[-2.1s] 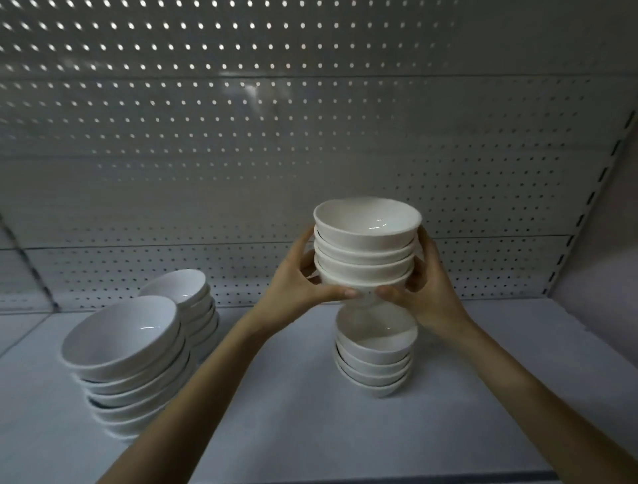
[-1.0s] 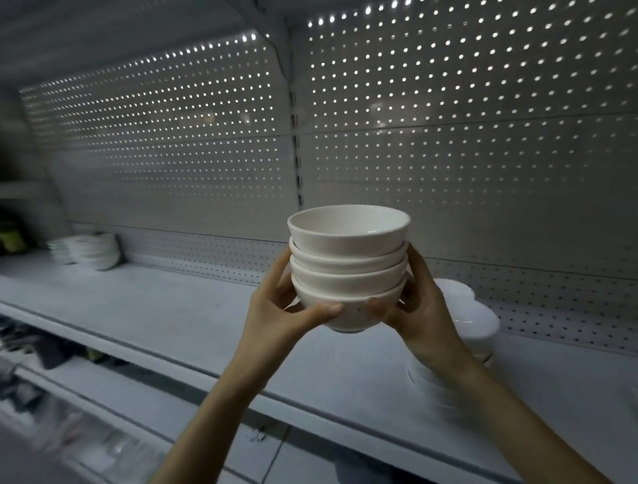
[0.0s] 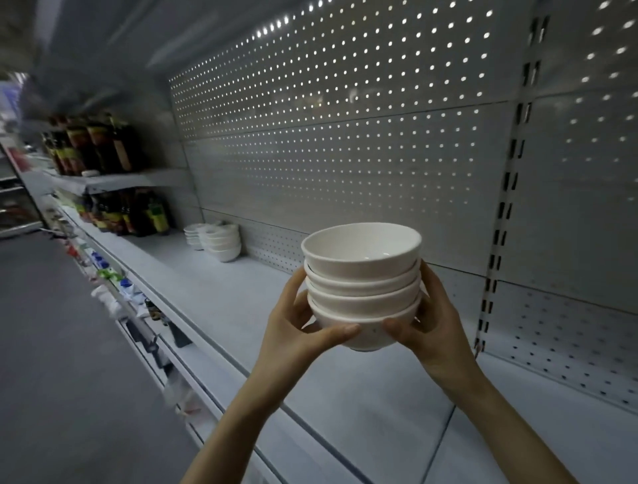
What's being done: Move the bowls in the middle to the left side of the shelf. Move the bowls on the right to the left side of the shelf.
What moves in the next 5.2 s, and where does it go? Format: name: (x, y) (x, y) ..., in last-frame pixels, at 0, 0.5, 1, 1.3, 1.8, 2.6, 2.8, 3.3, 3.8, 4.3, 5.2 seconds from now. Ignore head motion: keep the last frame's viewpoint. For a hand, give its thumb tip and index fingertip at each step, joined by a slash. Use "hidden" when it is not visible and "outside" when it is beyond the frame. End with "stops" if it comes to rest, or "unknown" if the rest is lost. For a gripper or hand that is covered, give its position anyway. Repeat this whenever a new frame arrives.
stack of four cream bowls: (363, 284) (288, 268) (173, 258) (151, 259) (168, 251) (224, 259) (232, 255) (236, 249) stops
left hand: (359, 329)/(322, 257) (275, 298)/(257, 250) (147, 277)/(149, 240) (123, 277)/(130, 245) (146, 269)/(154, 245) (204, 270)/(217, 248) (214, 264)/(223, 242) (218, 253)/(223, 240) (228, 253)/(226, 241) (219, 255)/(225, 245) (207, 268)/(229, 265)
right hand: (380, 323)/(400, 249) (284, 294)/(315, 241) (147, 275)/(195, 240) (123, 273)/(171, 242) (141, 260)/(176, 242) (194, 267)/(227, 253) (201, 263)/(233, 252) (223, 251)/(241, 237) (222, 242)/(246, 234) (226, 247)/(250, 239) (181, 331)/(248, 322)

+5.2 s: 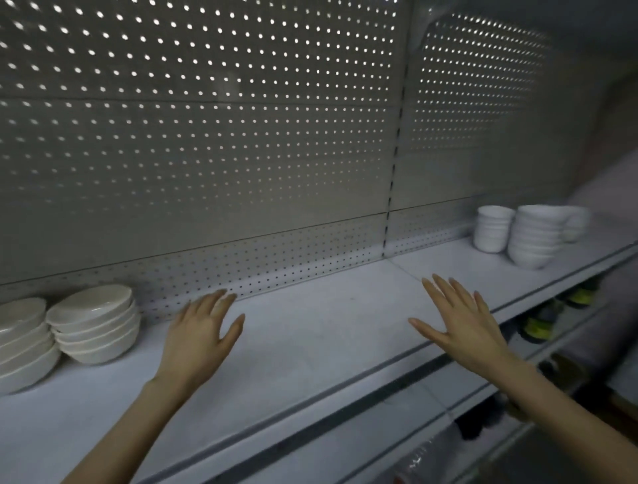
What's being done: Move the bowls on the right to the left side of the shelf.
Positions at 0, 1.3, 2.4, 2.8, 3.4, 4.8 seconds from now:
stack of four cream bowls: (574, 224) (574, 224) (574, 224) (574, 224) (569, 217) (595, 184)
left hand: (244, 316)/(229, 308) (515, 248)/(494, 236) (609, 243)/(590, 231) (583, 233)/(561, 216) (580, 233)/(557, 206) (616, 199)/(586, 175)
right hand: (418, 323)/(426, 275) outside outside outside (586, 225)/(585, 203) (625, 194)/(596, 167)

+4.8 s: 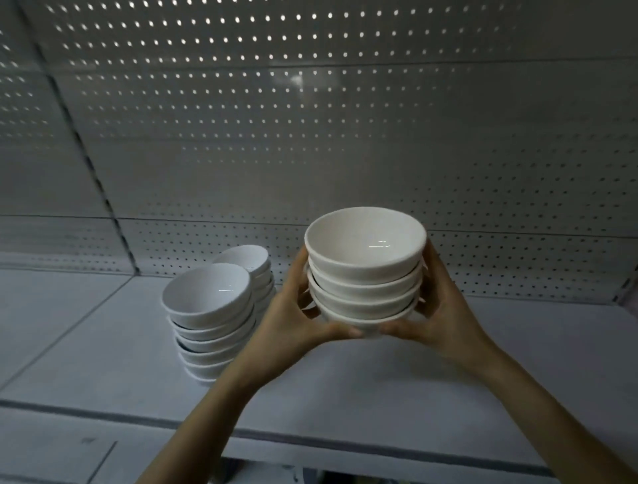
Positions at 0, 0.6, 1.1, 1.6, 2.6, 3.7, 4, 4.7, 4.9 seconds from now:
stack of four cream bowls: (365, 269) (51, 290) outside outside outside outside outside outside outside
left hand: (360, 333)/(324, 240) outside outside outside outside outside outside outside outside
right hand: (376, 330)/(411, 226) outside/(91, 224) outside outside outside outside outside outside outside

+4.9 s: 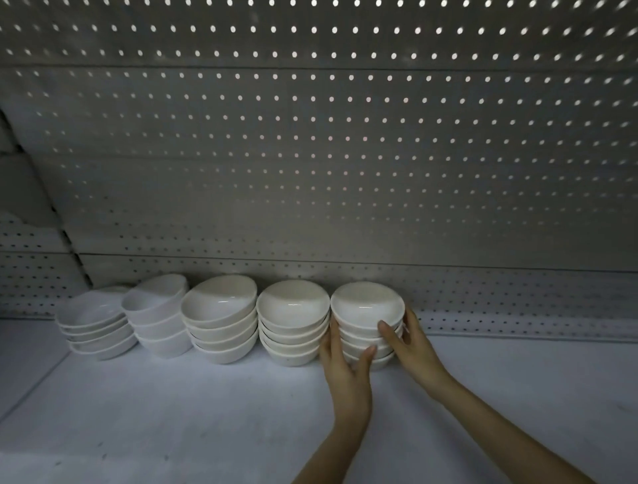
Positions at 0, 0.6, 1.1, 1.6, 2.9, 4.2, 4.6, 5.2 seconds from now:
left hand: (374, 343)/(335, 314) (346, 365)/(335, 333) (355, 397)/(339, 378) outside/(562, 433) outside outside outside outside
right hand: (377, 325)/(385, 297) (394, 340)/(411, 321) (620, 463)/(595, 385) outside unknown

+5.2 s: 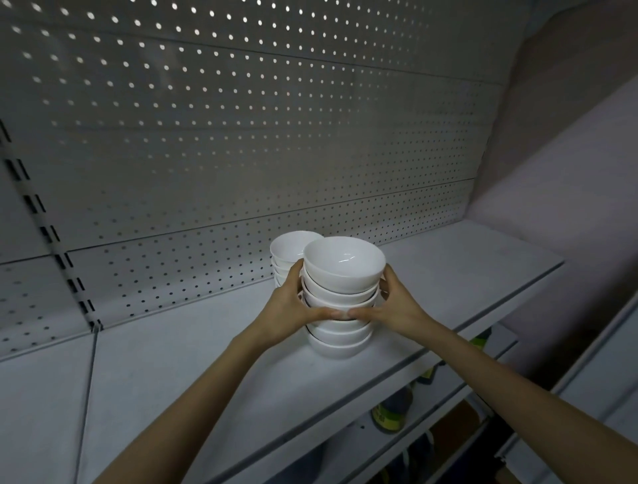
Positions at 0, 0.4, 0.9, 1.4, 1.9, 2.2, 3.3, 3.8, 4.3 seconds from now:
stack of three white bowls: (343, 274) (351, 229) (386, 209) (315, 220) outside outside outside outside outside
left hand: (345, 314)/(321, 254) (350, 270)/(318, 206) (404, 246)/(350, 174) (312, 308)/(259, 224) unknown
right hand: (346, 315)/(363, 258) (359, 269)/(384, 210) (421, 245)/(448, 181) (322, 282)/(350, 212) unknown

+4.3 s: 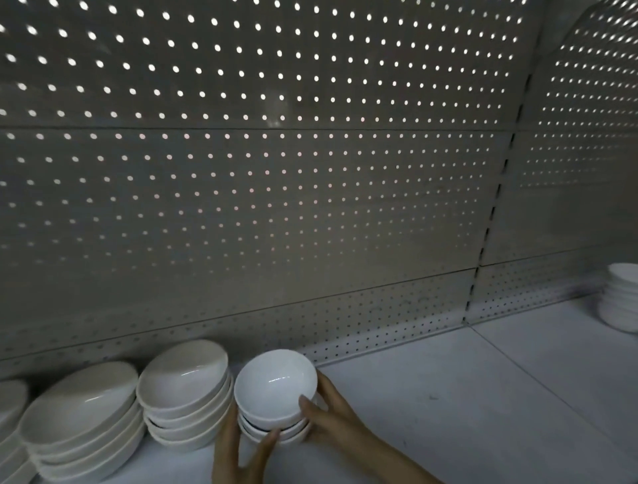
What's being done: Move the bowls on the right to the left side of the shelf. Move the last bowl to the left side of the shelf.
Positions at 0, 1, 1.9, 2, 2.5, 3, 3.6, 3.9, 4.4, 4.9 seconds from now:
stack of three white bowls: (275, 395) (272, 373) stops
left hand: (283, 435)/(260, 391) (264, 387)/(234, 367) (409, 430)/(375, 371) (474, 431)/(430, 365) outside outside outside outside outside outside
right hand: (293, 406)/(298, 366) (283, 367)/(292, 350) outside outside outside outside outside outside outside outside

